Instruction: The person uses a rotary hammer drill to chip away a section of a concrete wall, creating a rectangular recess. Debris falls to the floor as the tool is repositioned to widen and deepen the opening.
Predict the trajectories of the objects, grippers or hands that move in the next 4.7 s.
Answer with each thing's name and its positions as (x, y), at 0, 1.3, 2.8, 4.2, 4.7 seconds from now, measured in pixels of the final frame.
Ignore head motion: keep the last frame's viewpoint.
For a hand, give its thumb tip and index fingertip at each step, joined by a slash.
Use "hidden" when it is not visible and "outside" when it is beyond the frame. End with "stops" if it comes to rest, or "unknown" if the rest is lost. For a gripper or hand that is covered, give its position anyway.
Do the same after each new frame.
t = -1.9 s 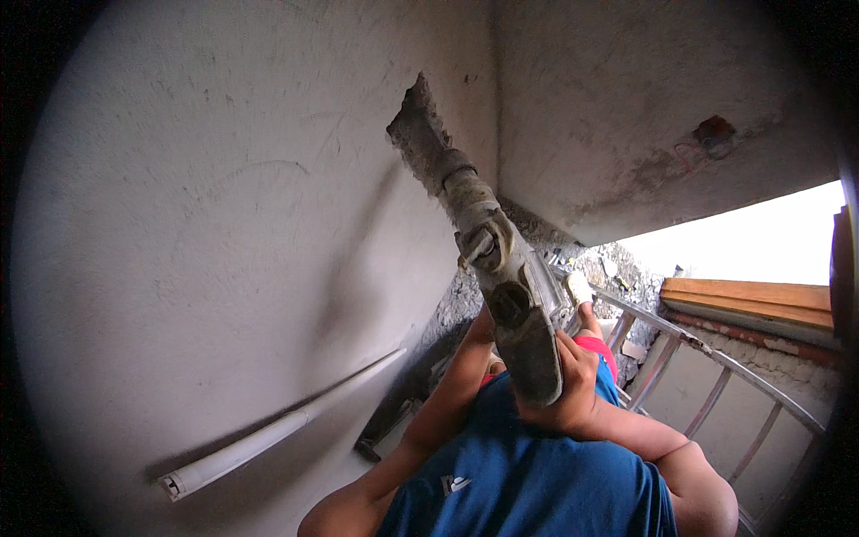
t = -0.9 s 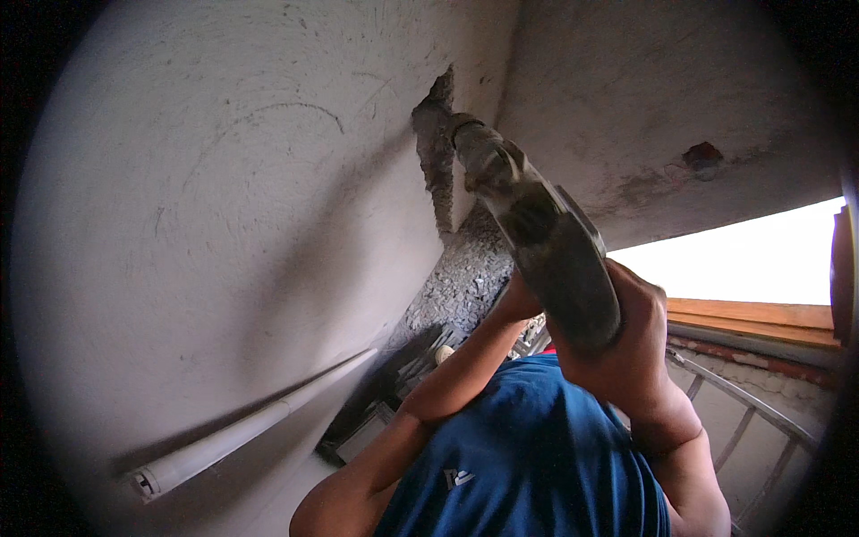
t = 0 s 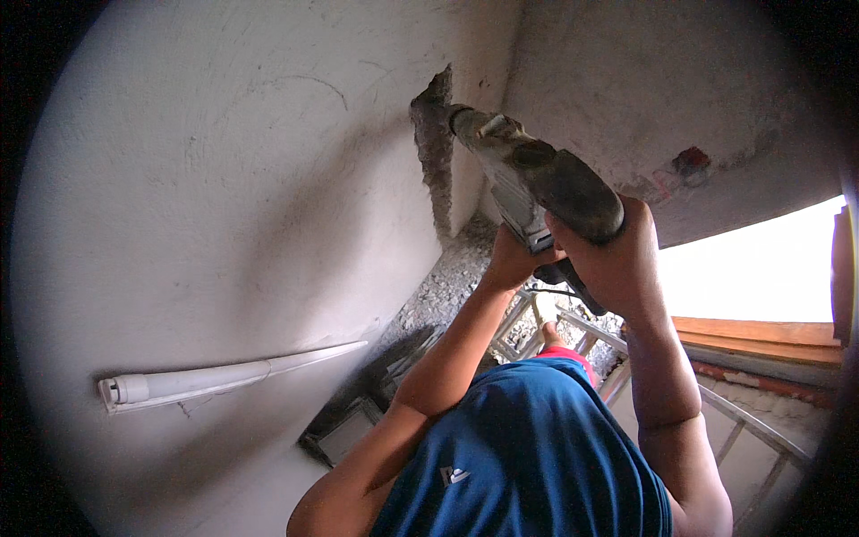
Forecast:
dusty gray rotary hammer drill: (528, 170) (533, 199) (555, 107) (525, 122) (530, 226)
left hand: (566, 247)/(541, 197) (559, 266)/(543, 232) (601, 146)/(571, 130) (573, 170)/(542, 148) (540, 288)/(526, 250)
right hand: (559, 215)/(561, 200) (568, 250)/(583, 232) (587, 80)/(592, 91) (548, 115)/(564, 122) (561, 283)/(561, 276)

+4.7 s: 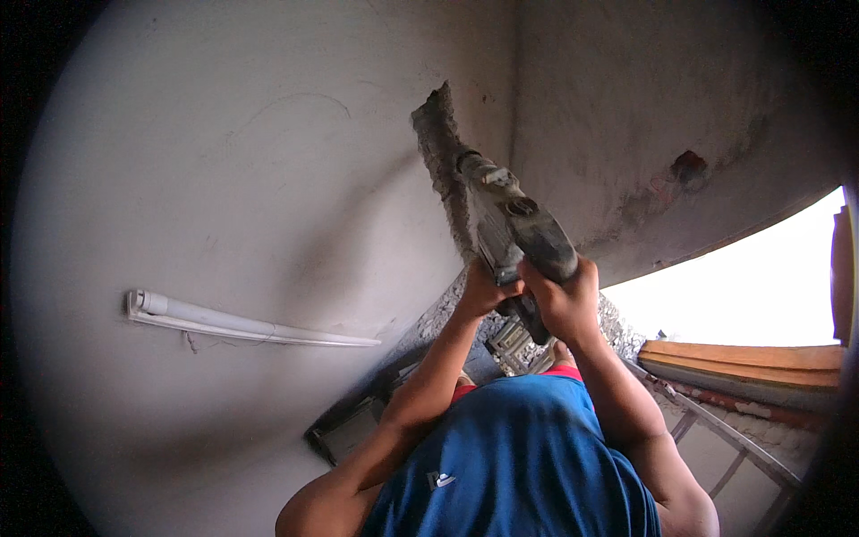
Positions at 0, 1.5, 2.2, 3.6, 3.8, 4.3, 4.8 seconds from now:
dusty gray rotary hammer drill: (510, 220) (496, 196) (484, 211) (511, 162) (518, 154) (517, 139) (521, 133)
left hand: (524, 283)/(515, 248) (537, 271)/(537, 234) (522, 270)/(526, 240) (557, 242)/(537, 192) (559, 229)/(530, 185) (570, 205)/(533, 172) (573, 197)/(542, 163)
right hand: (526, 265)/(531, 262) (490, 267)/(504, 244) (478, 275)/(496, 254) (532, 205)/(538, 177) (540, 190)/(546, 171) (558, 164)/(568, 150) (550, 151)/(575, 138)

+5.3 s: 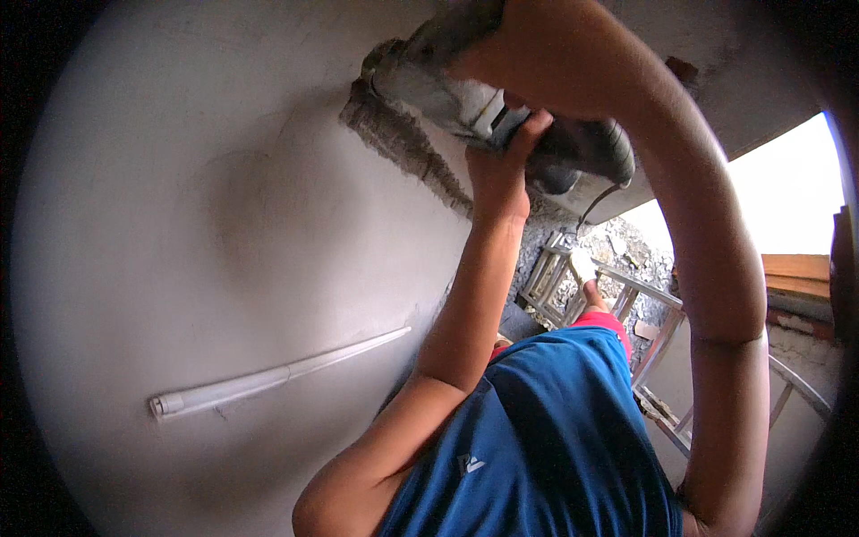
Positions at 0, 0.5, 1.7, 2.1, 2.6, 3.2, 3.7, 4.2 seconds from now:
dusty gray rotary hammer drill: (456, 94) (440, 113) (486, 206) (480, 196) (467, 210) (432, 196) (452, 219) (443, 223)
left hand: (546, 120)/(514, 94) (531, 149)/(496, 118) (545, 278)/(527, 229) (536, 266)/(521, 222) (515, 254)/(505, 222) (485, 244)/(476, 205) (497, 267)/(483, 228) (477, 290)/(465, 254)
right hand: (489, 68)/(526, 67) (458, 109)/(481, 77) (517, 295)/(521, 286) (508, 288)/(516, 276) (476, 300)/(487, 275) (440, 266)/(451, 251) (480, 323)/(488, 290) (472, 337)/(478, 276)

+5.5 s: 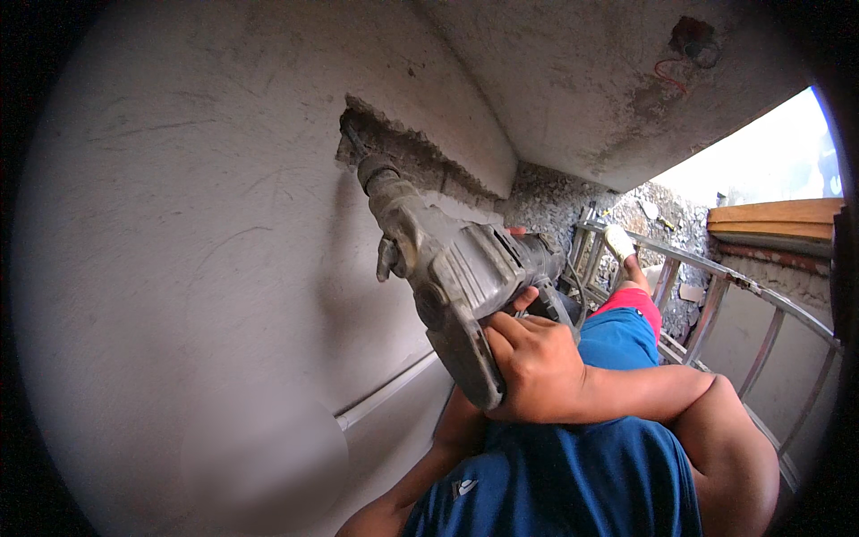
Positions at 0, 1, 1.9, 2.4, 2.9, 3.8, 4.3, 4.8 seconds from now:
dusty gray rotary hammer drill: (450, 263) (445, 238) (440, 246) (438, 277) (430, 270) (455, 214) (382, 165) (346, 142)
left hand: (505, 395)/(490, 361) (510, 277)/(492, 248) (498, 306)/(487, 279) (489, 414)/(487, 395) (497, 398)/(498, 379) (537, 256)/(499, 215) (507, 186)/(482, 144) (493, 120)/(447, 84)
right hand: (487, 373)/(485, 343) (480, 348)/(486, 311) (476, 357)/(486, 320) (453, 379)/(453, 362) (448, 371)/(448, 352) (501, 321)/(503, 281) (377, 206)/(406, 158) (247, 177)/(314, 146)

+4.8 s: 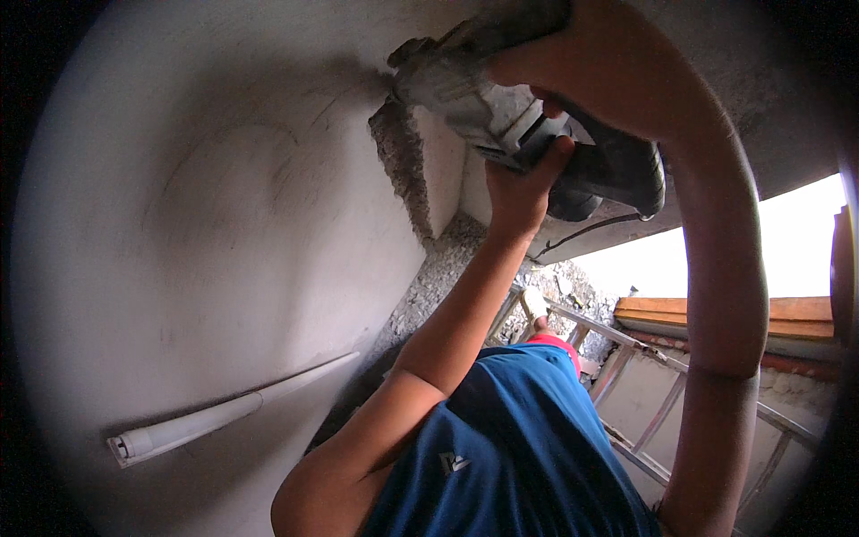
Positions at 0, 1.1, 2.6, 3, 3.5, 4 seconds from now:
dusty gray rotary hammer drill: (482, 99) (471, 112) (513, 212) (492, 216) (459, 247) (471, 220)
left hand: (565, 147)/(533, 109) (547, 137)/(515, 105) (522, 281)/(490, 258) (514, 279)/(477, 255) (477, 312)/(460, 274) (494, 289)/(456, 258)
right hand: (483, 60)/(527, 85) (480, 53)/(496, 52) (577, 238)/(572, 248) (555, 239)/(546, 233) (526, 299)/(521, 275) (543, 243)/(532, 235)

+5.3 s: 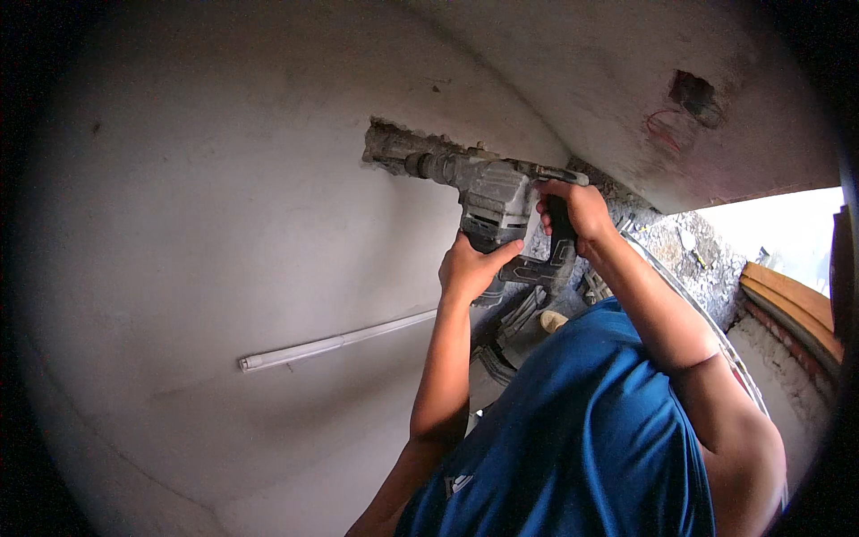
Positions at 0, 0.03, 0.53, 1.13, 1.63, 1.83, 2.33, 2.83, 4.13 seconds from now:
left hand: (514, 246)/(482, 228) (513, 245)/(481, 228) (514, 250)/(493, 234) (511, 247)/(485, 231) (509, 255)/(462, 236) (507, 255)/(459, 236) (507, 256)/(465, 232) (508, 244)/(487, 231) (509, 260)/(457, 240)
right hand: (541, 184)/(537, 197) (541, 184)/(536, 195) (537, 192)/(535, 205) (545, 195)/(539, 202) (545, 204)/(542, 213) (543, 206)/(542, 219) (544, 206)/(541, 220) (538, 192)/(533, 200) (552, 219)/(552, 232)

